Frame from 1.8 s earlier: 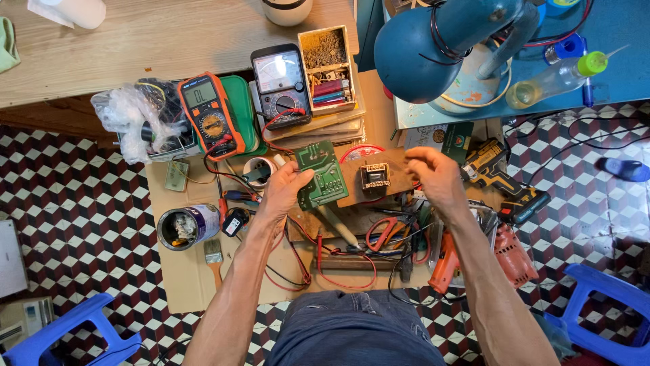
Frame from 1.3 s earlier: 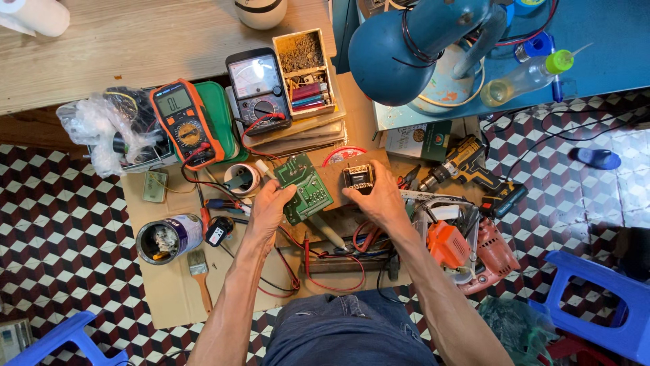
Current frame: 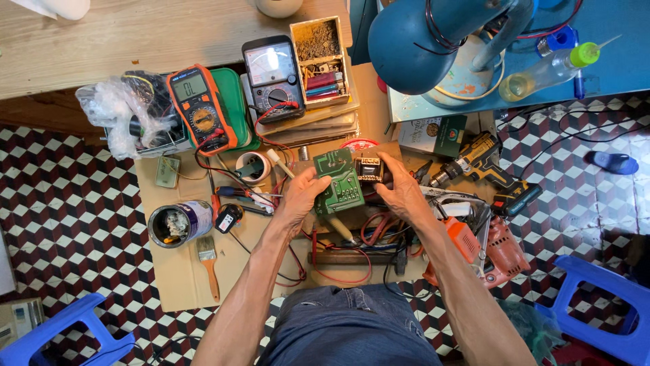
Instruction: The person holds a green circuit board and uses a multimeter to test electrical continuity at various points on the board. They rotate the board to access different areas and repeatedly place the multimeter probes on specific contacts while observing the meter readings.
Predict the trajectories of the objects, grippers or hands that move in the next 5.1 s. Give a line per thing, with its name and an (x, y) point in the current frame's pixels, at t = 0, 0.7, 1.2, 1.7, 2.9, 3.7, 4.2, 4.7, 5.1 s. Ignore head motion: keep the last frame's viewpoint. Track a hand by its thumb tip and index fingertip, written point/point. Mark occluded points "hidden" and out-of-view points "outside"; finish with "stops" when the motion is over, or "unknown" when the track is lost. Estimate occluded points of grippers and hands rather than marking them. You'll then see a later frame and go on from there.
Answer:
green circuit board with orange-brown back: (337, 181) (363, 182) (366, 183) (365, 184) (369, 177) (379, 135) (379, 124) stops
left hand: (328, 179)/(334, 170) (355, 178)/(353, 171) (358, 178)/(356, 172) (346, 173)/(354, 174) (357, 161)/(357, 154) (371, 144)/(371, 128) (369, 141)/(372, 125) (371, 132)/(367, 123) (368, 132)/(363, 124)
right hand: (377, 185)/(381, 152) (388, 169)/(382, 165) (382, 168)/(380, 171) (383, 170)/(381, 172) (389, 169)/(385, 172) (396, 146)/(399, 132) (398, 142)/(403, 129) (398, 137)/(403, 126) (397, 134)/(402, 125)

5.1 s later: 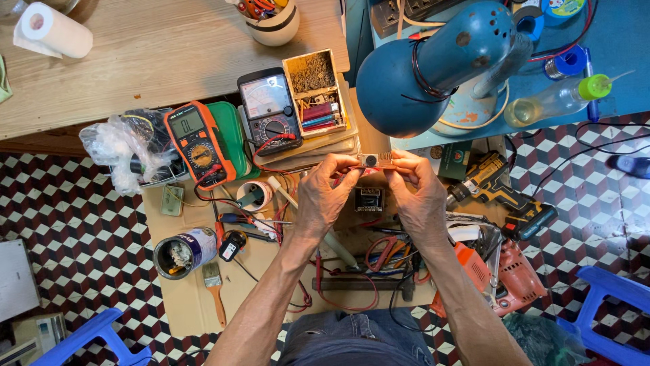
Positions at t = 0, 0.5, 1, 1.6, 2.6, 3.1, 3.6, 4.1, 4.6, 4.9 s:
green circuit board with orange-brown back: (373, 161) (374, 162) (367, 152) (367, 149) (364, 145) (360, 183) (365, 197) (369, 204) (373, 208) (372, 218)
left hand: (359, 171)/(354, 163) (367, 173)/(366, 159) (378, 183)/(376, 170) (366, 189)/(365, 178) (370, 181)/(372, 163) (356, 169)/(353, 167) (355, 172)/(363, 180) (354, 181)/(364, 181) (358, 193)/(371, 192) (357, 205)/(364, 204)
right hand: (389, 172)/(395, 161) (392, 172)/(395, 160) (418, 164)/(402, 147) (398, 163)/(396, 127) (397, 161)/(394, 129) (401, 168)/(381, 178) (391, 186)/(384, 198) (397, 195)/(387, 206) (399, 199)/(390, 208) (394, 207)/(387, 218)

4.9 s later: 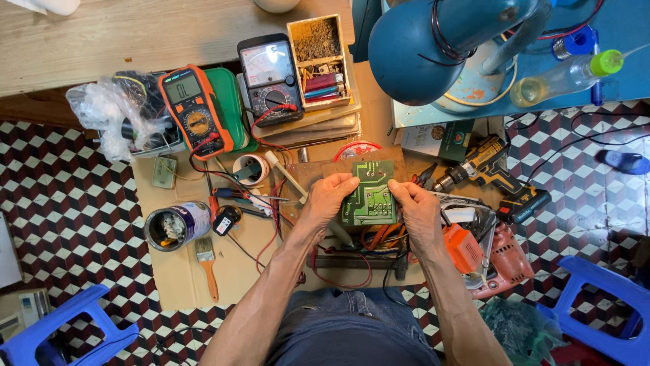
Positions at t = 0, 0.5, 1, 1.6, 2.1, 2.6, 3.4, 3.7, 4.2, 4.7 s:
green circuit board with orange-brown back: (370, 193) (369, 201) (371, 211) (368, 209) (373, 209) (365, 207) (360, 209) stops
left hand: (355, 180)/(362, 180) (354, 187)/(358, 188) (352, 203)/(360, 197) (349, 205)/(354, 195) (354, 203)/(357, 195) (346, 201)/(348, 193) (340, 201)/(347, 192) (339, 201)/(348, 197) (338, 202)/(346, 196) (337, 201)/(341, 191)
right hand: (393, 182)/(384, 194) (392, 200)/(388, 198) (394, 212)/(390, 208) (393, 208)/(387, 199) (400, 196)/(391, 194) (393, 193)/(384, 191) (388, 195)/(378, 193) stops

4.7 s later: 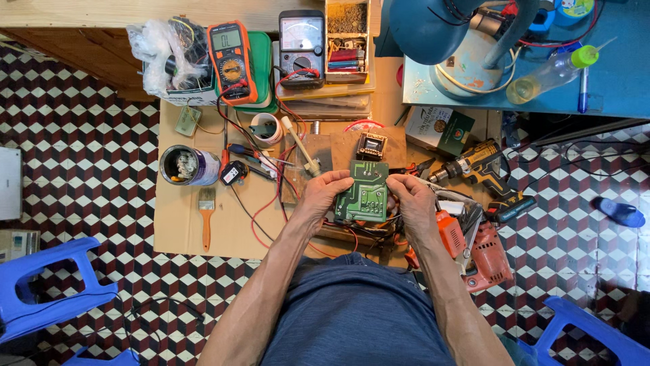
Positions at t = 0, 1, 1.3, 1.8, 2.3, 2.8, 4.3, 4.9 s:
green circuit board with orange-brown back: (365, 191) (372, 174) (379, 165) (380, 163) (375, 165) (376, 157) (365, 129) (351, 123)
left hand: (348, 179)/(352, 175) (359, 157)/(365, 155) (366, 149)/(372, 148) (369, 148)/(373, 149) (368, 142)/(372, 147) (374, 135)/(374, 138) (365, 135)/(364, 125) (365, 140)/(361, 127)
right hand: (391, 180)/(384, 181) (400, 165)/(394, 166) (407, 154)/(400, 155) (402, 150)/(395, 153) (396, 153)/(390, 156) (394, 155)/(390, 158) (379, 141)/(382, 133) (380, 138)/(377, 136)

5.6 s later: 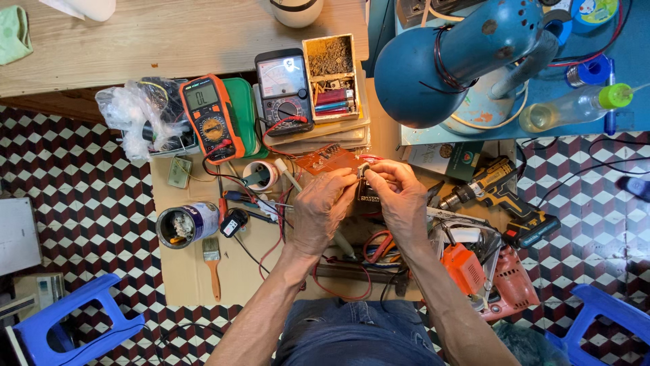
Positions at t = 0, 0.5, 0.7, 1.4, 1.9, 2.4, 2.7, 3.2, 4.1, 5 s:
green circuit board with orange-brown back: (331, 164) (330, 162) (329, 164) (332, 169) (340, 173) (347, 179) (342, 172) (335, 170) (363, 175) (374, 162)
left hand: (356, 188)/(352, 177) (358, 190)/(354, 179) (358, 192)/(355, 181) (356, 195)/(358, 179) (357, 196)/(356, 184) (354, 191)/(353, 181) (358, 193)/(354, 183) (361, 196)/(357, 183) (356, 183)/(352, 175) (366, 169)/(372, 154)
right hand: (369, 176)/(370, 171) (367, 176)/(372, 169) (368, 176)/(374, 169) (370, 183)/(377, 172) (375, 188)/(376, 173) (372, 186)/(376, 162) (368, 184)/(378, 171) (372, 181)/(378, 175) (376, 193)/(383, 167) (379, 174)/(378, 161)

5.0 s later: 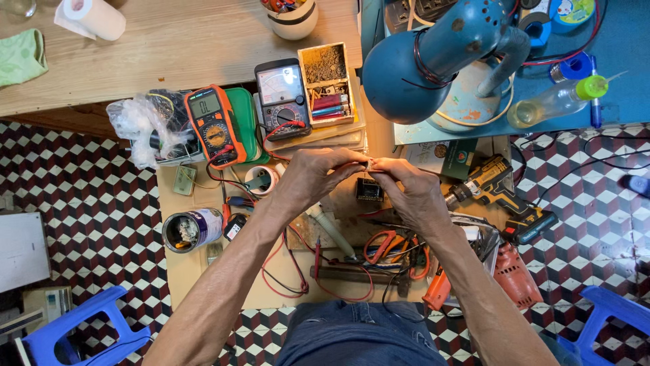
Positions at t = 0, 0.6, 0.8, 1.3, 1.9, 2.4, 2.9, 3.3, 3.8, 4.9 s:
green circuit board with orange-brown back: (370, 165) (367, 159) (371, 156) (369, 157) (367, 177) (367, 185) (360, 184) (360, 177) (345, 176) (287, 200)
left hand: (362, 171)/(367, 157) (358, 167)/(360, 153) (359, 168)/(356, 155) (361, 174)/(351, 160) (360, 187)/(359, 172) (359, 196)/(362, 178) (359, 201)/(356, 174) (358, 187)/(356, 164) (346, 183)/(340, 169) (267, 189)/(268, 181)
right hand: (375, 176)/(374, 165) (372, 173)/(374, 164) (372, 175)/(375, 167) (372, 180)/(374, 167) (378, 188)/(373, 179) (380, 194)/(374, 184) (380, 189)/(374, 179) (377, 180)/(374, 164) (404, 180)/(397, 180) (410, 242)/(422, 223)

